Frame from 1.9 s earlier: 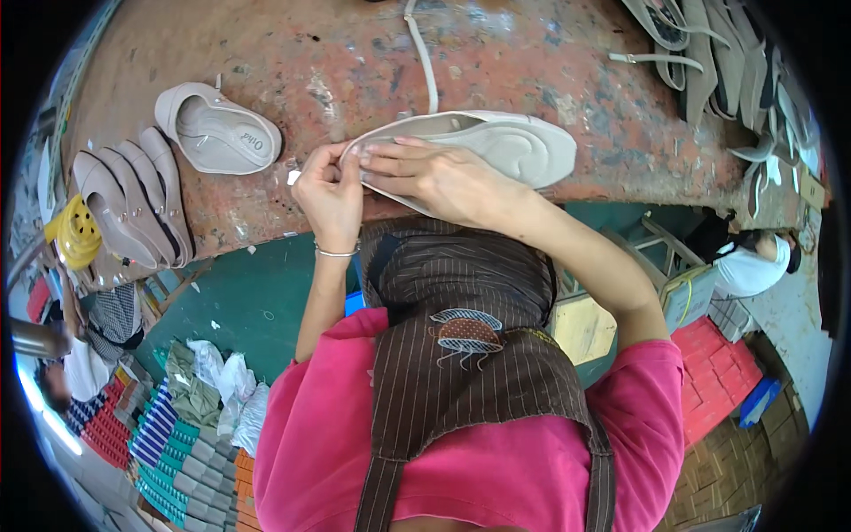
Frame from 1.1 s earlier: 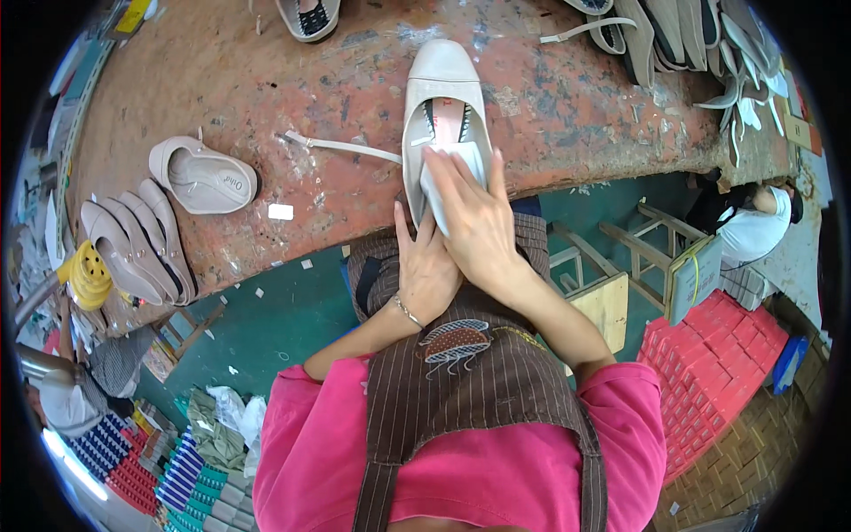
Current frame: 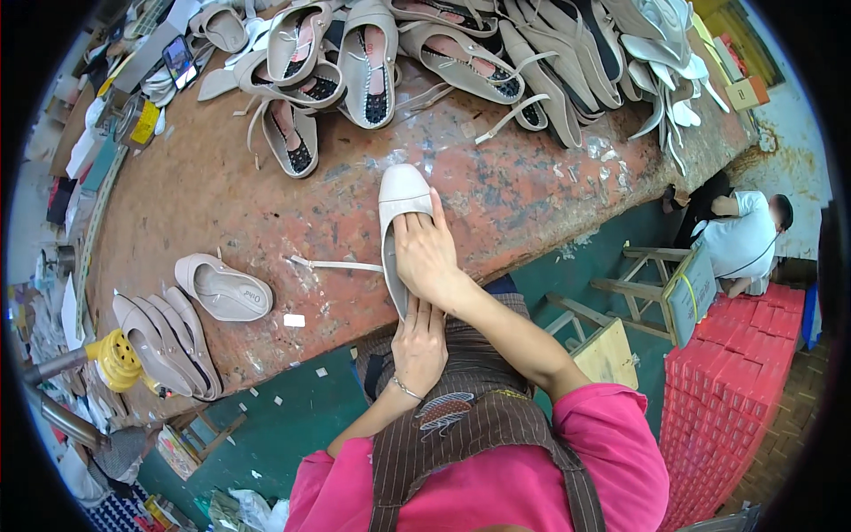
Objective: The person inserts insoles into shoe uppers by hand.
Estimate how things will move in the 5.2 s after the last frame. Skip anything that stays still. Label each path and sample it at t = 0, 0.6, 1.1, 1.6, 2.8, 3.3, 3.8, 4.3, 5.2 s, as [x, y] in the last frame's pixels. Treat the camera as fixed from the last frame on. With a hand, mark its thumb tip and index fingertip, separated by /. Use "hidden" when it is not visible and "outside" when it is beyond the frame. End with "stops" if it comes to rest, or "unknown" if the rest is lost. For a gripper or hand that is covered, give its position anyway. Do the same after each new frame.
beige strap shoe: [407, 237] [401, 230] [196, 251] [210, 285] stops
beige insole: [399, 255] [392, 254] [192, 258] [208, 289] stops
beige strap shoe: [463, 61] [463, 61] [451, 70] [477, 241] [470, 255] [464, 260] [464, 254] [401, 242] [396, 224]
beige insole: hidden hidden [631, 14] [631, 14] [631, 14] [631, 14] [631, 14] [631, 14] [617, 61]
left hand: [439, 327]/[434, 308] [442, 319]/[433, 290] [257, 286]/[248, 293] [416, 278]/[428, 212] [446, 282]/[426, 212] [457, 276]/[420, 214] [461, 267]/[424, 211] [410, 274]/[397, 236] [391, 269]/[378, 251]
right hand: [407, 248]/[408, 217] [398, 230]/[402, 227] [483, 72]/[482, 56] [517, 204]/[510, 188] [462, 273]/[457, 248] [457, 281]/[446, 259] [454, 276]/[443, 259] [577, 194]/[570, 182] [612, 82]/[610, 59]

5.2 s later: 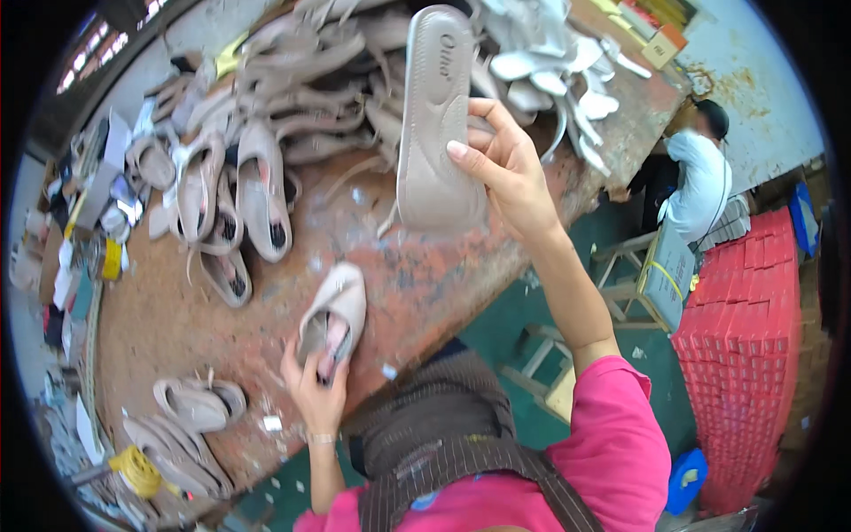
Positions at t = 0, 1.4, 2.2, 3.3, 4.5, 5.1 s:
beige strap shoe: [330, 323] [350, 362] [355, 362] [357, 346] [359, 328] [356, 329]
beige insole: [439, 122] [337, 367] [341, 369] [324, 339] [344, 348] [339, 360]
left hand: [336, 363]/[321, 350] [320, 401]/[296, 389] [300, 388]/[303, 389] [422, 398]/[394, 365] [414, 403]/[401, 377] [413, 402]/[397, 380]
right hand: [457, 138]/[453, 109] [339, 392]/[323, 388] [356, 392]/[334, 389] [331, 340]/[326, 269] [367, 352]/[348, 327] [357, 341]/[347, 301]

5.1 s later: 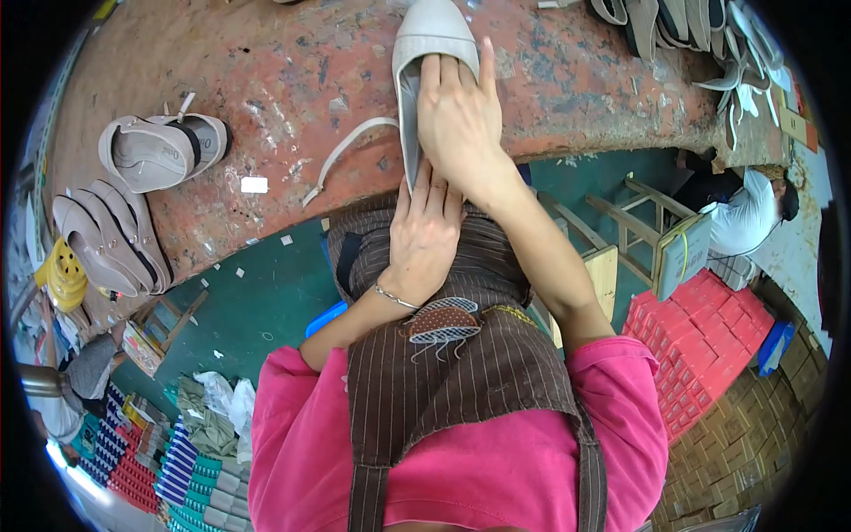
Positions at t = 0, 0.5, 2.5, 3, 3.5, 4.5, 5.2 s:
beige insole: [415, 117] [418, 145] hidden hidden hidden hidden hidden
stack of beige shoes: [644, 24] [644, 24] [644, 24] [644, 24] [644, 24] outside [602, 8]
right hand: [431, 107]/[444, 55] [414, 98]/[415, 87] unknown

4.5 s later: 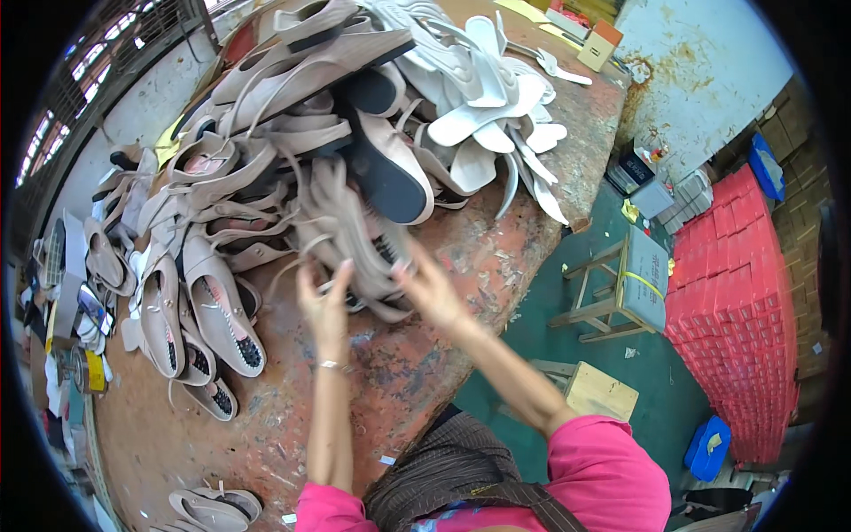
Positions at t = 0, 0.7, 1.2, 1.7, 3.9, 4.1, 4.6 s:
stack of beige shoes: [352, 237] [370, 293] [335, 302] stops
beige strap shoe: hidden hidden [229, 276] [296, 376] [346, 458] [336, 453] [331, 447]
beige insole: hidden [570, 196] [567, 226] [513, 158] [354, 449] [343, 443] [371, 468]
left hand: [345, 262]/[315, 250] [298, 307]/[300, 285] [191, 324]/[175, 310] [287, 369]/[265, 354] [309, 482]/[310, 481] [324, 486]/[327, 488] [307, 457]/[324, 458]
right hand: [391, 267]/[398, 234] [520, 204]/[565, 189] [558, 235]/[582, 212] [520, 165]/[510, 133] [364, 480]/[346, 477] [355, 461]/[342, 456] [391, 482]/[367, 477]

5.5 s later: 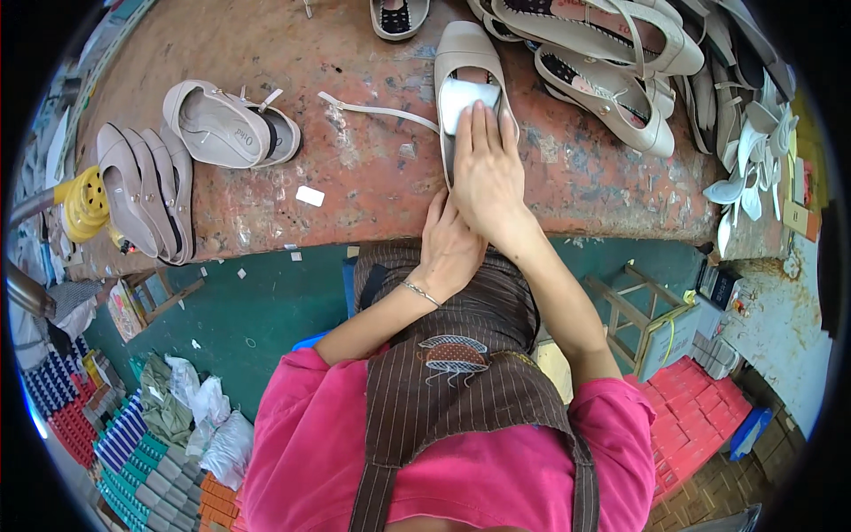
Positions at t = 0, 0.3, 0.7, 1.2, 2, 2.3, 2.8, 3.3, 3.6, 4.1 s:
beige strap shoe: [473, 106] [472, 101] [469, 99] [346, 88] [181, 157] stops
beige insole: [471, 113] [466, 94] [455, 148] hidden hidden hidden hidden hidden hidden hidden
beige strap shoe: [598, 27] [598, 27] [598, 27] [598, 27] [610, 27] [595, 41] [462, 189] [452, 190] [452, 197] [453, 185]
beige insole: hidden hidden hidden hidden [739, 156] [718, 217] [604, 210] [459, 192] [456, 198] [460, 189]
left hand: [483, 223]/[484, 195] [481, 217]/[482, 197] [481, 216]/[486, 185] [314, 163]/[288, 132] [543, 5]/[577, 6] [485, 4]/outside [415, 159]/[446, 106] [384, 212]/[362, 185] [372, 196]/[366, 189] [364, 189]/[364, 198]
right hand: [464, 138]/[474, 97] [463, 120]/[472, 82] [452, 91]/[452, 69] [682, 197]/[684, 176] [749, 191]/[759, 155] [722, 273]/[724, 223] [612, 228]/[599, 186] [426, 216]/[409, 204] [422, 226]/[401, 209] [461, 216]/[450, 204]

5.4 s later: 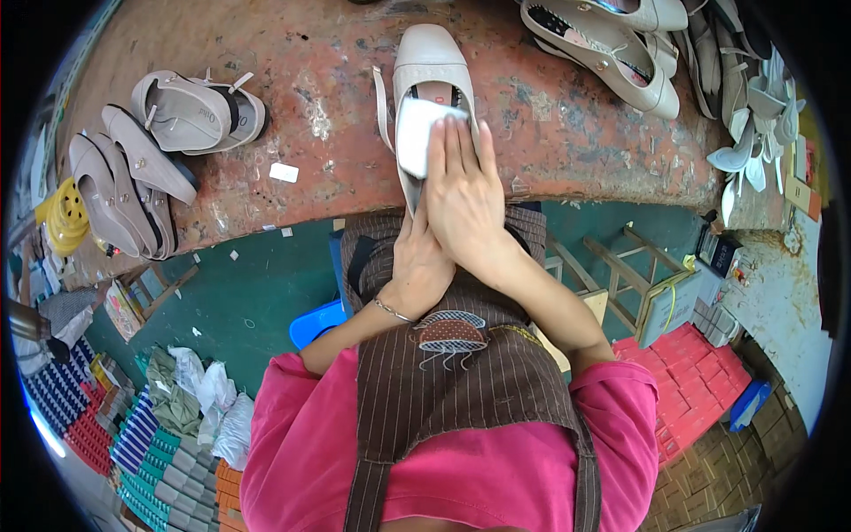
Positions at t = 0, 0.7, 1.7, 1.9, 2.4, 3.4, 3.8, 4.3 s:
beige strap shoe: [433, 113] [450, 110] [411, 101] [405, 98] [107, 135] [164, 48] stops
beige insole: [428, 137] [451, 142] [432, 112] [427, 104] hidden hidden hidden hidden
beige strap shoe: hidden hidden outside outside outside [410, 136] [423, 143] [431, 153]
beige insole: hidden hidden hidden hidden [740, 140] [496, 147] [430, 147] [437, 153]
left hand: [454, 243]/[458, 203] [452, 227]/[453, 187] [447, 228]/[447, 200] [443, 197]/[429, 171] [140, 115]/[115, 112] [348, 177]/[320, 148] [345, 172]/[321, 149] [343, 152]/[335, 152]
right hand: [436, 173]/[448, 121] [453, 173]/[445, 155] [415, 118]/[430, 89] [472, 139]/[459, 108] [727, 140]/[733, 149] [468, 175]/[453, 153] [378, 178]/[366, 167] [385, 183]/[361, 166]

